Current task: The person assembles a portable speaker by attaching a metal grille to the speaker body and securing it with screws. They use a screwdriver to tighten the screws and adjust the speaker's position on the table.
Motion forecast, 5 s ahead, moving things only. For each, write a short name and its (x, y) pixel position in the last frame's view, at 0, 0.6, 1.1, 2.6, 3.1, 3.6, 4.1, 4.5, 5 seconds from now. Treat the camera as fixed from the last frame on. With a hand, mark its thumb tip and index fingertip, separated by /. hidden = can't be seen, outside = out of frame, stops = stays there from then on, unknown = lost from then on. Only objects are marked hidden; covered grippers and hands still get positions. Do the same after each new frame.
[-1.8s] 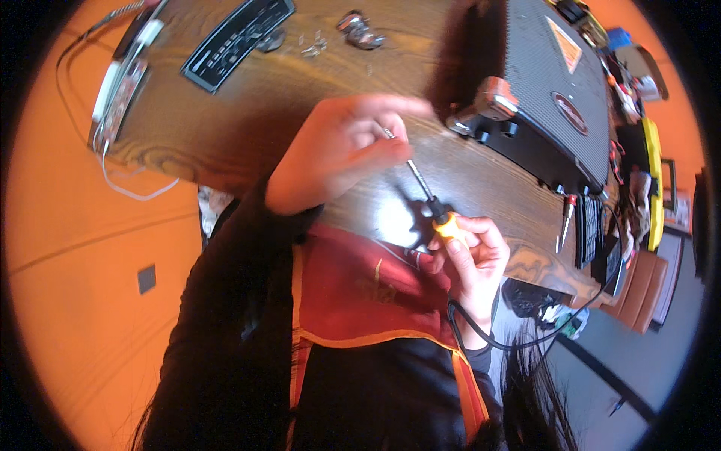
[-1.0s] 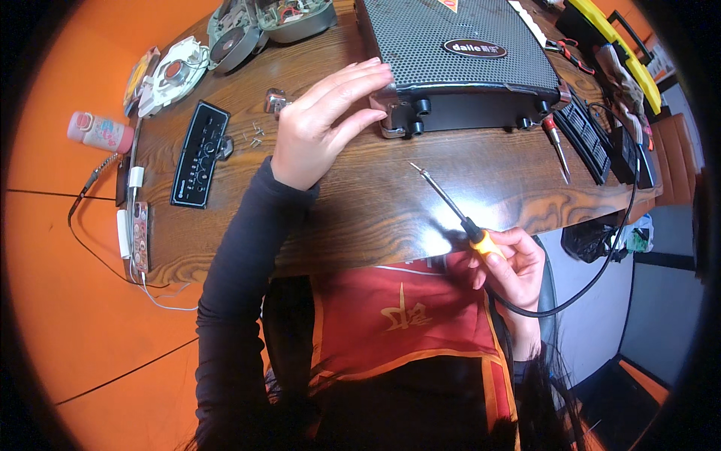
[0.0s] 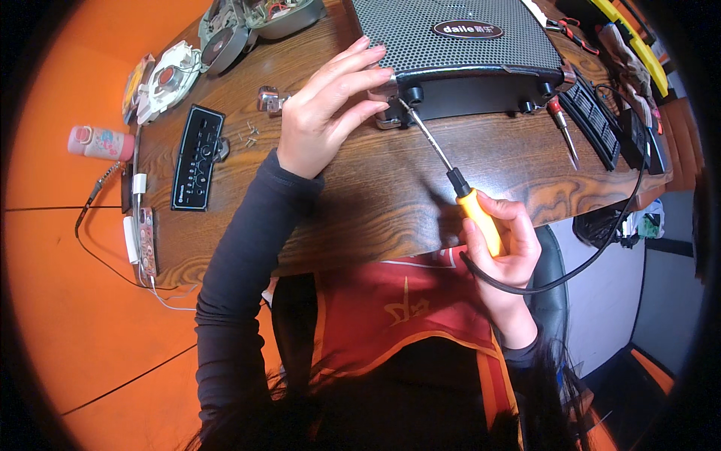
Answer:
yellow-handled screwdriver: (463, 189) (458, 186) (473, 200) (458, 191) (450, 191) (468, 191) (500, 195) (505, 188) (482, 202)
small silver screw: (403, 104) (398, 103) (428, 111) (406, 100) (404, 100) (422, 103) (490, 110) (499, 96) (435, 101)
left hand: (379, 104)/(386, 72) (385, 107)/(383, 67) (396, 106)/(394, 65) (390, 104)/(386, 66) (395, 106)/(391, 68) (404, 111)/(407, 74) (423, 117)/(420, 82) (429, 111)/(419, 80) (402, 104)/(407, 68)
right hand: (464, 224)/(476, 204) (458, 219)/(473, 199) (470, 229)/(487, 211) (458, 221)/(473, 200) (449, 225)/(462, 205) (469, 219)/(468, 207) (510, 210)/(488, 208) (502, 215)/(498, 196) (473, 234)/(477, 210)

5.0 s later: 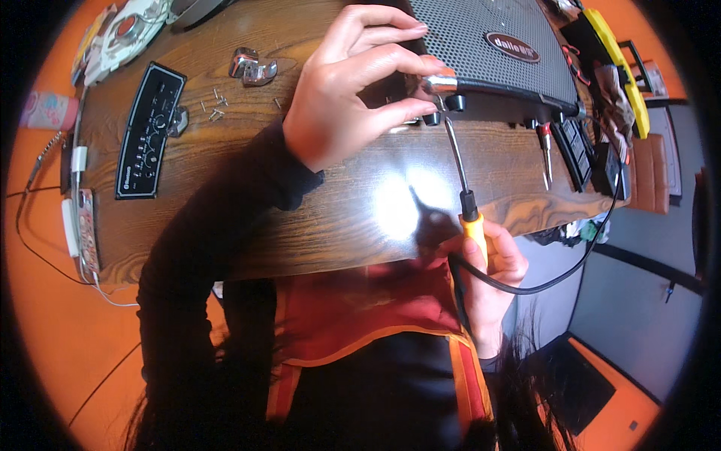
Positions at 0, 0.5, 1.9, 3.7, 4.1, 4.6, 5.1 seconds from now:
yellow-handled screwdriver: (470, 211) (460, 202) (468, 196) (459, 197) (467, 193) (475, 192) (474, 201)
right hand: (458, 242)/(464, 218) (450, 235)/(453, 211) (482, 207)/(467, 204) (466, 208)/(452, 187) (462, 211)/(471, 190) (467, 220)/(487, 198) (472, 229)/(482, 198)

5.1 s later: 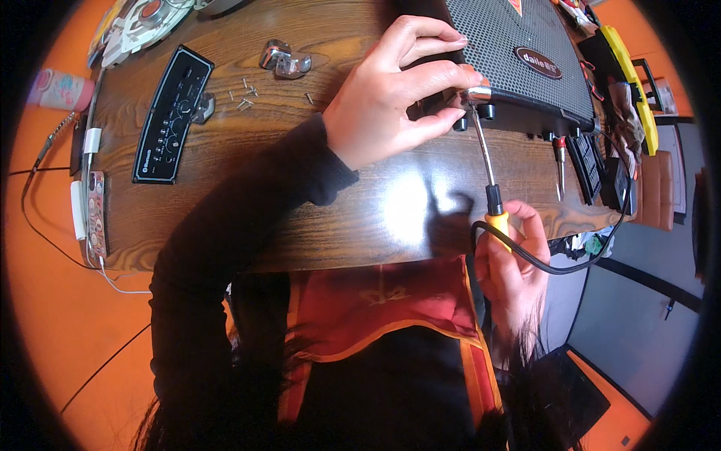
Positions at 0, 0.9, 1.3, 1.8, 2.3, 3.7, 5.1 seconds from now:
yellow-handled screwdriver: (495, 206) (494, 208) (499, 207) (498, 206) (491, 201) (470, 190) (481, 196)
small silver screw: (472, 106) (479, 108) (479, 106) (477, 103) (472, 104) (456, 92) (463, 95)
left hand: (451, 104)/(478, 85) (456, 106)/(477, 86) (456, 106)/(476, 87) (455, 106)/(477, 88) (444, 87)/(463, 45) (461, 132)/(473, 133) (450, 97)/(478, 38)
right hand: (492, 234)/(501, 204) (488, 226)/(491, 216) (514, 219)/(476, 217) (519, 214)/(490, 208) (507, 207)/(492, 211) (481, 198)/(474, 213) (464, 245)/(499, 226)

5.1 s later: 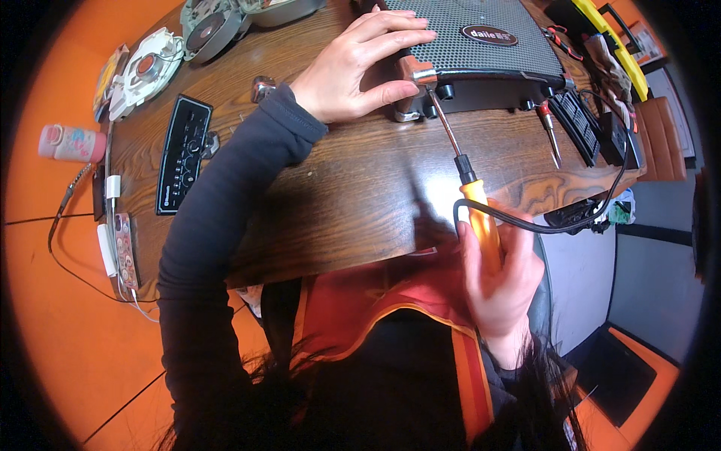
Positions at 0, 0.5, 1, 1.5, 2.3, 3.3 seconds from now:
yellow-handled screwdriver: (467, 177) (466, 177) (460, 179) (460, 176) (466, 175) (493, 158)
left hand: (414, 92)/(430, 32) (414, 88)/(433, 34) (420, 88)/(433, 36) (423, 88)/(431, 34) (397, 63)/(423, 29) (264, 154)/(262, 139)
right hand: (462, 227)/(490, 202) (498, 205)/(465, 212) (481, 207)/(448, 221) (479, 197)/(452, 210) (485, 185)/(462, 198) (503, 194)/(480, 156)

